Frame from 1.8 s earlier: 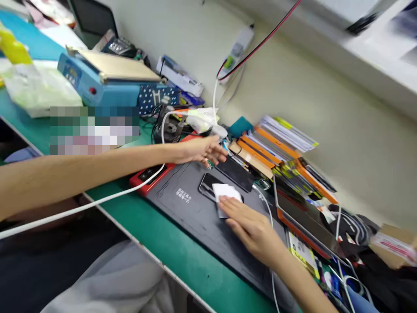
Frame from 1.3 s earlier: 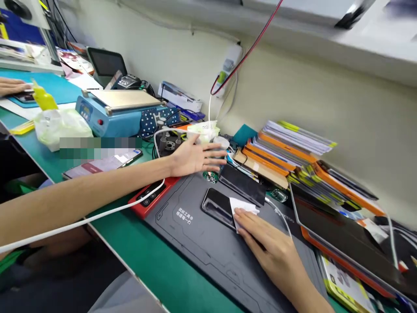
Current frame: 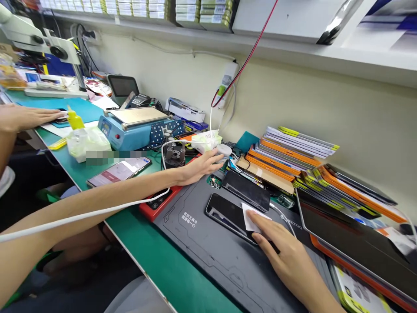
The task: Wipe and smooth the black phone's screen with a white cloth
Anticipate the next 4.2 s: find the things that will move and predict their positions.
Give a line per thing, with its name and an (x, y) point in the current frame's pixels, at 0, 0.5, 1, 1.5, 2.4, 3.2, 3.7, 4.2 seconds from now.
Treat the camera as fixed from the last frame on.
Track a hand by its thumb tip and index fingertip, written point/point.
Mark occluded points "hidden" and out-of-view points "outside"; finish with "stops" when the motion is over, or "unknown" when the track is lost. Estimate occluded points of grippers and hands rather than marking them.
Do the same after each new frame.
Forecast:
white cloth: (253, 217) (251, 216) (262, 224) (265, 226) (210, 211) (220, 216) (234, 214) (229, 209)
black phone: (232, 217) (232, 217) (232, 217) (229, 217) (228, 212) stops
left hand: (216, 147)/(226, 152) (216, 148)/(229, 164) (233, 200)/(231, 199) (227, 211)/(233, 206) (225, 203)/(233, 205) (222, 197)/(232, 202) (224, 197)/(233, 198) (225, 191)/(232, 196)
right hand: (255, 231)/(247, 211) (248, 235)/(246, 209) (263, 230)/(252, 216) (261, 232)/(254, 214) (218, 229)/(210, 210) (237, 224)/(224, 217) (238, 213)/(228, 208) (240, 212)/(231, 208)

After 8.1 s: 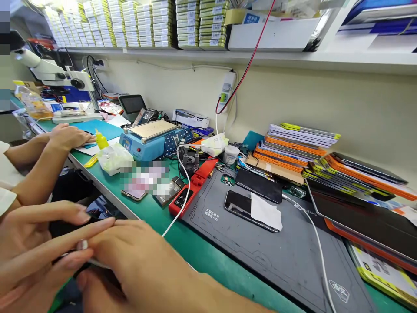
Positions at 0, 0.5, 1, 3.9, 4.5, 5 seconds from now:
white cloth: (265, 211) (265, 211) (265, 211) (268, 215) (275, 217) (262, 214)
smartphone with lit screen: (143, 183) (143, 183) (143, 170) (148, 179) (141, 179) (141, 179)
white charging cable: (182, 207) (187, 200) (190, 195) (176, 170) stops

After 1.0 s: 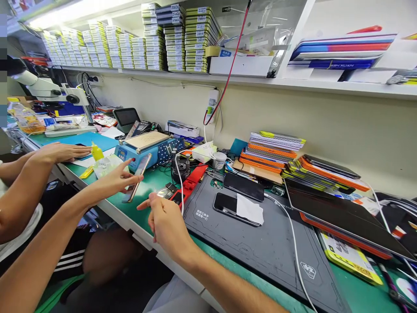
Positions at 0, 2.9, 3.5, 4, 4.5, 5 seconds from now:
white cloth: (250, 210) (250, 210) (256, 213) (245, 210) (224, 210) (231, 214)
smartphone with lit screen: (139, 177) (144, 186) (136, 186) stops
white charging cable: (182, 198) (170, 176) stops
left hand: (145, 175)/(135, 160) (160, 181)/(161, 173) (225, 217)/(223, 197) (218, 216)/(223, 197) (218, 217)/(223, 197) (216, 214)/(223, 196)
right hand: (154, 191)/(143, 212) (254, 213)/(247, 210) (265, 216)/(254, 212) (256, 217)/(243, 208) (235, 221)/(221, 214) (239, 221)/(229, 217)

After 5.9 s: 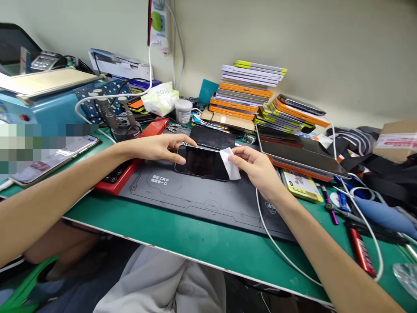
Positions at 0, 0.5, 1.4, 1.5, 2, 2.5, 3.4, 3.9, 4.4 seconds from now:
white cloth: (230, 163) (228, 161) (230, 162) (232, 157) (206, 166) (179, 159) (205, 172) (219, 173) (223, 164)
black phone: (203, 163) (202, 163) (203, 165) (204, 166) (198, 167) (195, 161) (201, 165) stops
left hand: (187, 163)/(195, 149) (186, 150)/(192, 148) (191, 149)/(190, 153) (191, 148)/(190, 153) (186, 152)/(193, 154) (178, 146)/(193, 144) (179, 144)/(193, 146) (184, 145)/(193, 147) (188, 138)/(189, 147)
right hand: (228, 155)/(228, 156) (228, 153)/(226, 153) (231, 154)/(228, 156) (236, 152)/(231, 152) (210, 170)/(202, 166) (176, 171)/(174, 155) (207, 191)/(197, 168) (224, 190)/(212, 167) (225, 173)/(216, 160)

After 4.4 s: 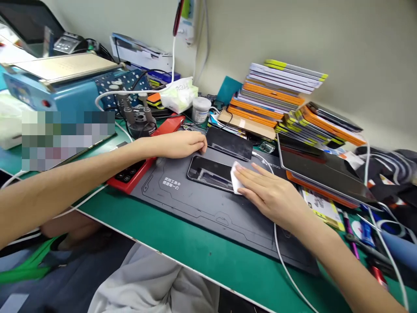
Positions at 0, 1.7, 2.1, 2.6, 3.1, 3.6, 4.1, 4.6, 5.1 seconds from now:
white cloth: (237, 177) (219, 175) (216, 183) (201, 179) (183, 180) (190, 171) (194, 170) (194, 172) (198, 172)
right hand: (238, 187)/(230, 171) (211, 194)/(218, 171) (205, 203)/(211, 175) (184, 211)/(194, 174) (160, 209)/(180, 171) (172, 192)/(187, 162) (178, 196)/(187, 163) (173, 201)/(188, 163) (171, 197)/(192, 162)

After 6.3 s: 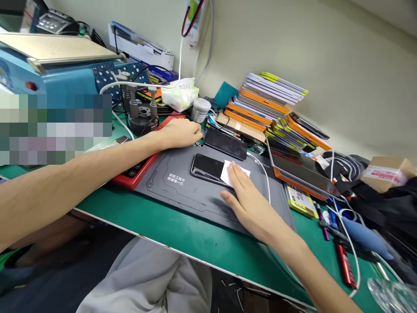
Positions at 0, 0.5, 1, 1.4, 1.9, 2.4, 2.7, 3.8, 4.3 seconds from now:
white cloth: (233, 173) (228, 166) (225, 167) (211, 166) (202, 164) (203, 160) (213, 178) (234, 164) (236, 167)
right hand: (220, 193)/(227, 167) (217, 182)/(224, 161) (208, 188)/(216, 164) (191, 187)/(205, 161) (178, 185)/(196, 157) (178, 181)/(196, 155) (194, 195)/(208, 165) (221, 178)/(231, 160) (220, 181)/(229, 161)

